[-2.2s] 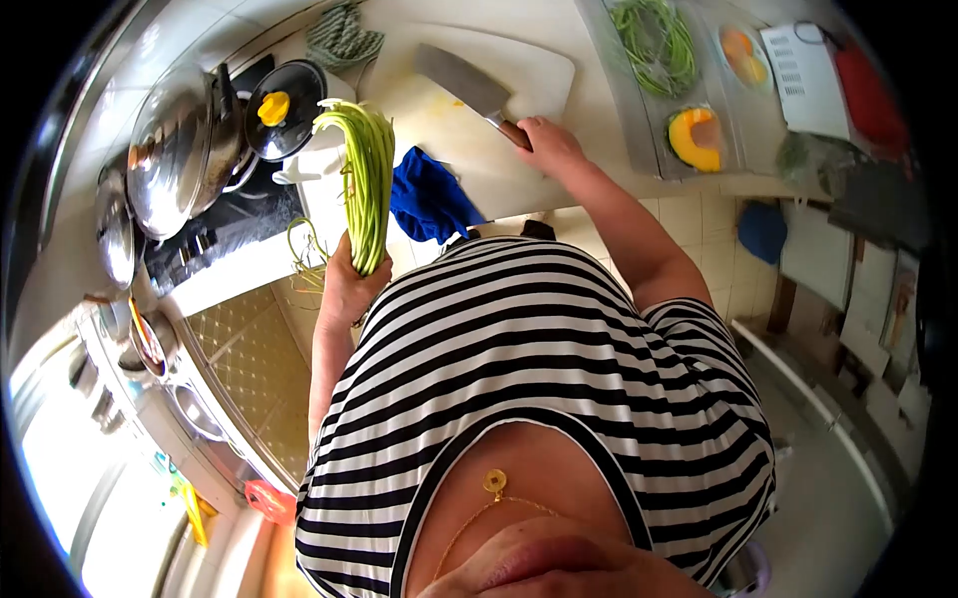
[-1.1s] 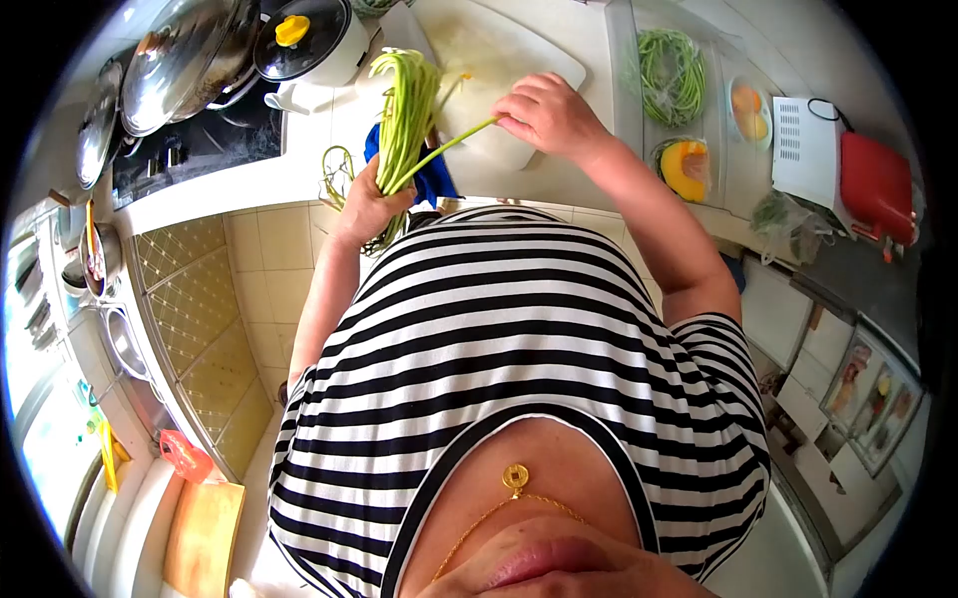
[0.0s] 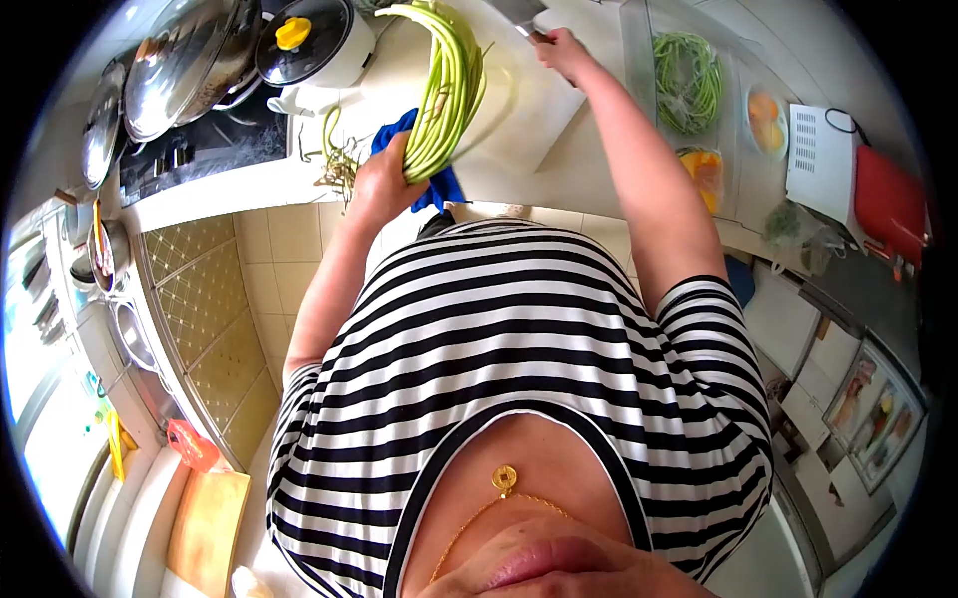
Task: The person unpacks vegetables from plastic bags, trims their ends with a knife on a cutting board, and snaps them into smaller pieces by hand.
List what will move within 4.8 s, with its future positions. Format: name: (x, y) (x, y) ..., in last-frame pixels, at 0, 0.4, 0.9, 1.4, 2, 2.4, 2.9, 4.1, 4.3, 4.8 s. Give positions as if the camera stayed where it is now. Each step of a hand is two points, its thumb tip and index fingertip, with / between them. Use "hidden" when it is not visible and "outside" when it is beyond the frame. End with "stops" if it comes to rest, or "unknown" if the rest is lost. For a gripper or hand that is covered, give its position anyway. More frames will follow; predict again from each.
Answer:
steel cleaver: (524, 15) (609, 61) (589, 104) (589, 111) (612, 126) (602, 142) (602, 140) (578, 136) (581, 137) (588, 134)
bunch of green garlic scapes: (445, 102) (415, 84) (402, 82) stops
left hand: (421, 173)/(410, 136) (421, 116)/(402, 92) (480, 96)/(473, 79) (416, 97)/(409, 94) (490, 131)/(499, 109) (492, 175)/(499, 171) (507, 102)/(508, 100) (496, 124)/(491, 123) (500, 136)/(492, 135) (509, 114)/(500, 112)
right hand: (531, 46)/(539, 44) (602, 111)/(606, 108) (598, 178)/(598, 174) (599, 186)/(597, 181) (614, 194)/(613, 197) (617, 204)/(607, 208) (616, 204)/(605, 208) (603, 198)/(592, 202) stops

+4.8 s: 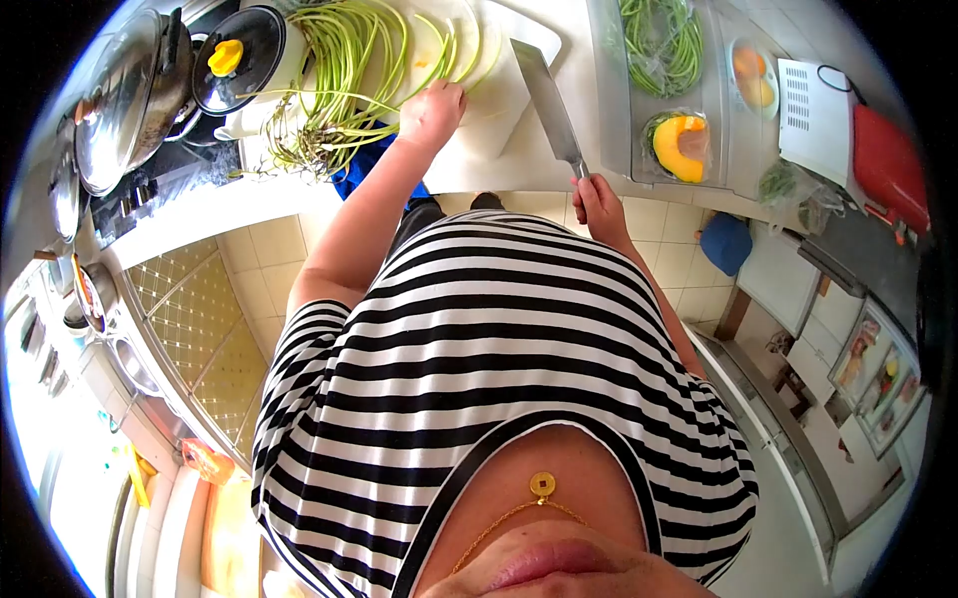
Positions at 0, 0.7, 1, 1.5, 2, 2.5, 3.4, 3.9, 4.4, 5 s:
steel cleaver: (551, 111) (535, 114) (543, 109) (527, 107) (535, 111) (521, 151) (484, 117) (471, 98) (515, 60) (553, 82)
left hand: (464, 96)/(454, 96) (443, 60)/(433, 59) (428, 97)/(420, 94) (428, 85)/(414, 82) (430, 55)/(423, 51) (431, 150)/(434, 131) (420, 119)/(427, 105) (402, 137)/(407, 124) (399, 69)/(380, 74) (438, 98)/(437, 91)
right hand: (583, 177)/(572, 183) (570, 172)/(561, 178) (575, 172)/(566, 179) (564, 163)/(558, 173) (568, 164)/(560, 174) (578, 200)/(587, 199) (537, 153)/(554, 153) (526, 133)/(537, 137) (548, 104)/(556, 116) (578, 143)/(574, 155)

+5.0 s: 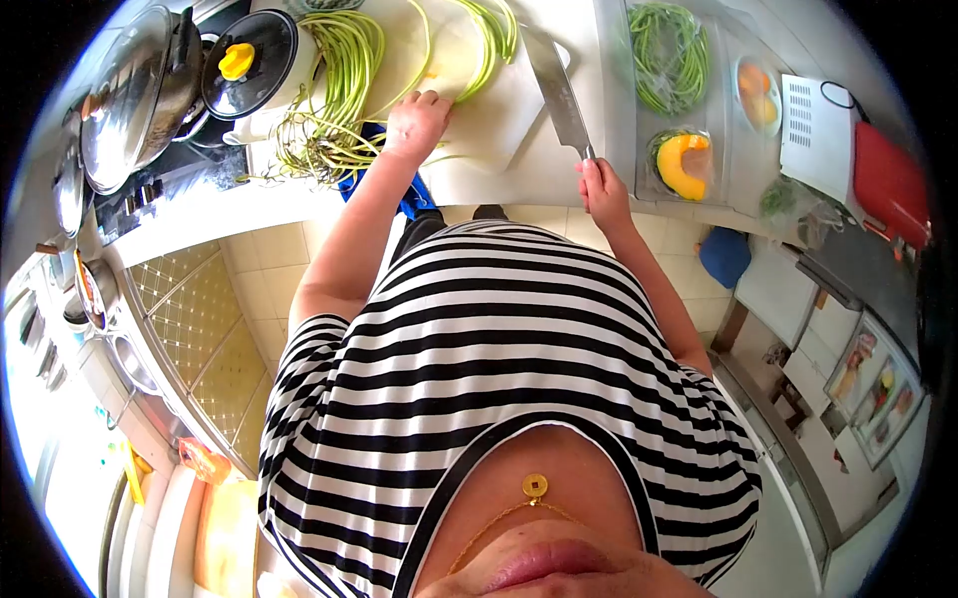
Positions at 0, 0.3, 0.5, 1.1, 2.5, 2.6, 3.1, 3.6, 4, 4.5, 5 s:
steel cleaver: (561, 99) (538, 116) (515, 131) (494, 148) (521, 98) (519, 103) (489, 132) (494, 113) (526, 103) (496, 139) (470, 127)
left hand: (448, 111)/(447, 104) (445, 134)/(449, 120) (447, 184)/(455, 175) (419, 133)/(422, 124) (417, 95)/(420, 96) (433, 101)/(435, 100) (410, 122)/(409, 117) (405, 120)/(403, 120) (416, 112)/(421, 106) (408, 135)/(409, 126) (404, 135)/(407, 128)
right hand: (584, 160)/(579, 171) (578, 172)/(583, 178) (567, 182)/(575, 184) (549, 188)/(563, 190) (560, 151)/(567, 161) (561, 160)/(568, 168) (544, 176)/(557, 178) (540, 158)/(552, 165) (566, 157)/(572, 167) (550, 182)/(564, 183) (523, 165)/(543, 167)

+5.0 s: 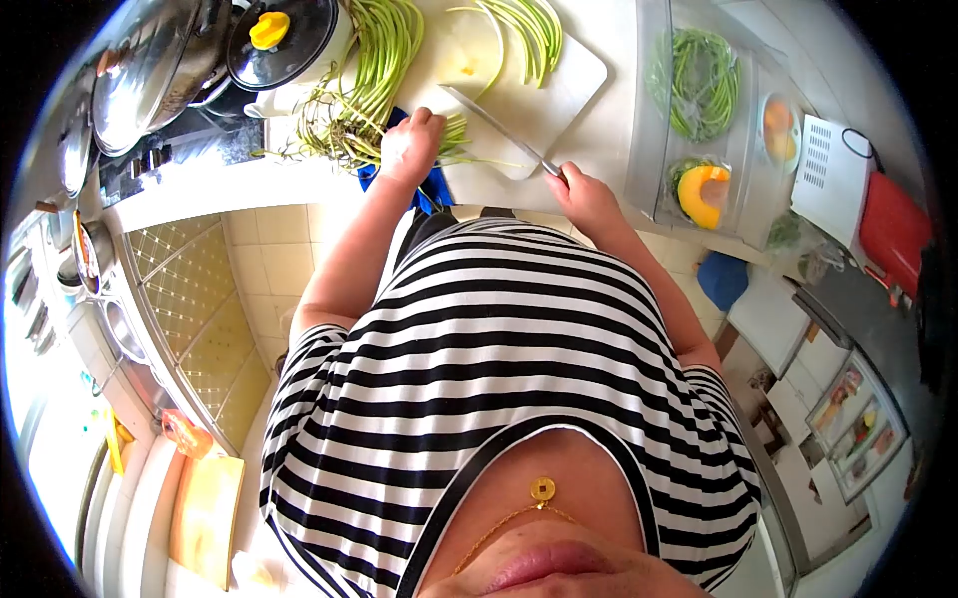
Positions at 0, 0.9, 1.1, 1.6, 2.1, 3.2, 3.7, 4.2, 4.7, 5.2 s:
steel cleaver: (501, 130) (544, 116) (564, 113) (551, 136) (560, 134) (514, 140) (498, 117) (560, 80) (542, 118) (577, 122)
left hand: (433, 129)/(437, 121) (420, 70)/(418, 64) (461, 106)/(463, 97) (442, 154)/(444, 149) (440, 96)/(438, 90) (447, 107)/(446, 101) (436, 121)/(441, 115) (411, 81)/(393, 69) (397, 78)/(386, 71) (450, 115)/(447, 101)
right hand: (550, 176)/(568, 180) (577, 170)/(581, 179) (589, 170)/(588, 183) (590, 200)/(595, 207) (590, 201)/(592, 210) (560, 197)/(572, 201) (542, 165)/(559, 171) (586, 135)/(593, 146) (575, 176)/(582, 186) (597, 187)/(591, 197)

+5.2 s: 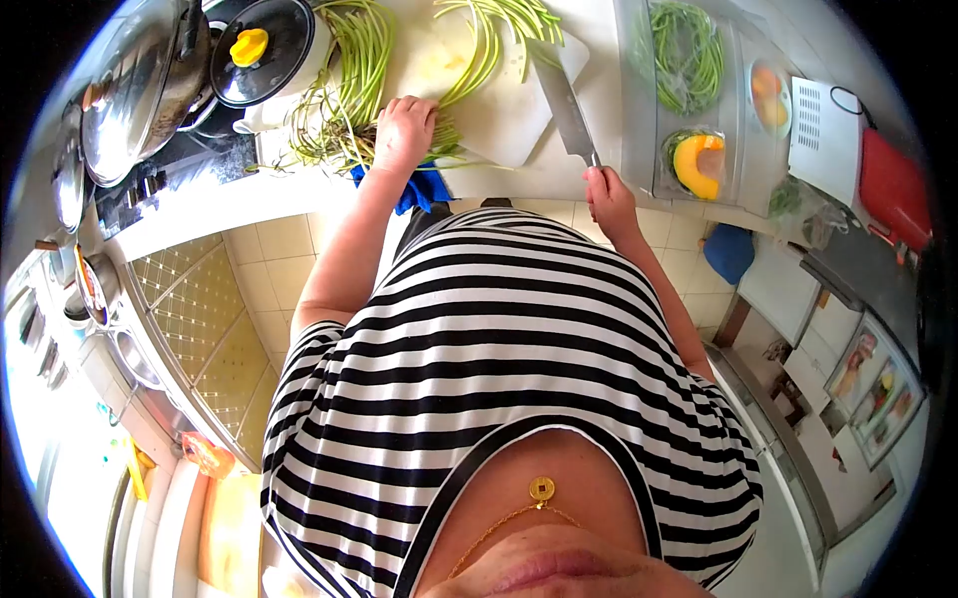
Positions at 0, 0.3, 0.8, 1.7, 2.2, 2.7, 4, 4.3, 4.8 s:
steel cleaver: (564, 105) (555, 111) (555, 117) (561, 112) (515, 96) (505, 95) (527, 46) (532, 73) (587, 85)
left hand: (437, 111)/(433, 98) (422, 86)/(421, 79) (431, 99)/(428, 93) (444, 158)/(446, 149) (434, 92)/(432, 84) (433, 86)/(427, 82) (391, 81)/(378, 77) (367, 75)/(355, 72) (448, 99)/(444, 92)
right hand: (592, 167)/(587, 179) (583, 172)/(584, 186) (584, 180)/(584, 194) (590, 180)/(587, 193) (557, 149)/(571, 153) (555, 139)/(571, 140) (561, 99)/(570, 111) (569, 131)/(574, 140) (602, 147)/(594, 157)

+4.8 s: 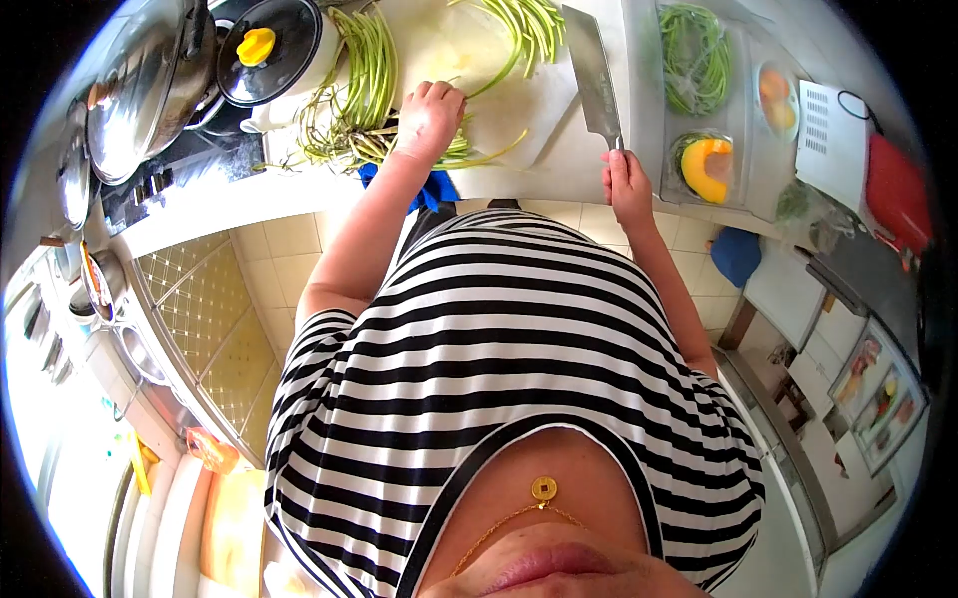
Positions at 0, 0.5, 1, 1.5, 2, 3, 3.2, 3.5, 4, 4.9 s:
steel cleaver: (596, 87) (553, 108) (513, 104) (544, 63) (539, 119) (526, 109) (543, 93) (572, 104) (579, 109) (546, 110)
left hand: (456, 100)/(452, 93) (450, 156)/(451, 150) (435, 110)/(433, 106) (432, 104)/(425, 96) (391, 98)/(377, 89) (435, 110)/(436, 105) (452, 70)/(444, 68) (457, 70)/(449, 66) (469, 27)/(466, 9) (440, 108)/(436, 94)
right hand: (610, 150)/(602, 159) (602, 163)/(608, 167) (563, 145)/(580, 147) (583, 116)/(590, 126) (587, 171)/(596, 174) (578, 164)/(590, 165) (580, 155)/(589, 161) (602, 165)/(605, 176) (608, 174)/(611, 184) (590, 173)/(595, 177)

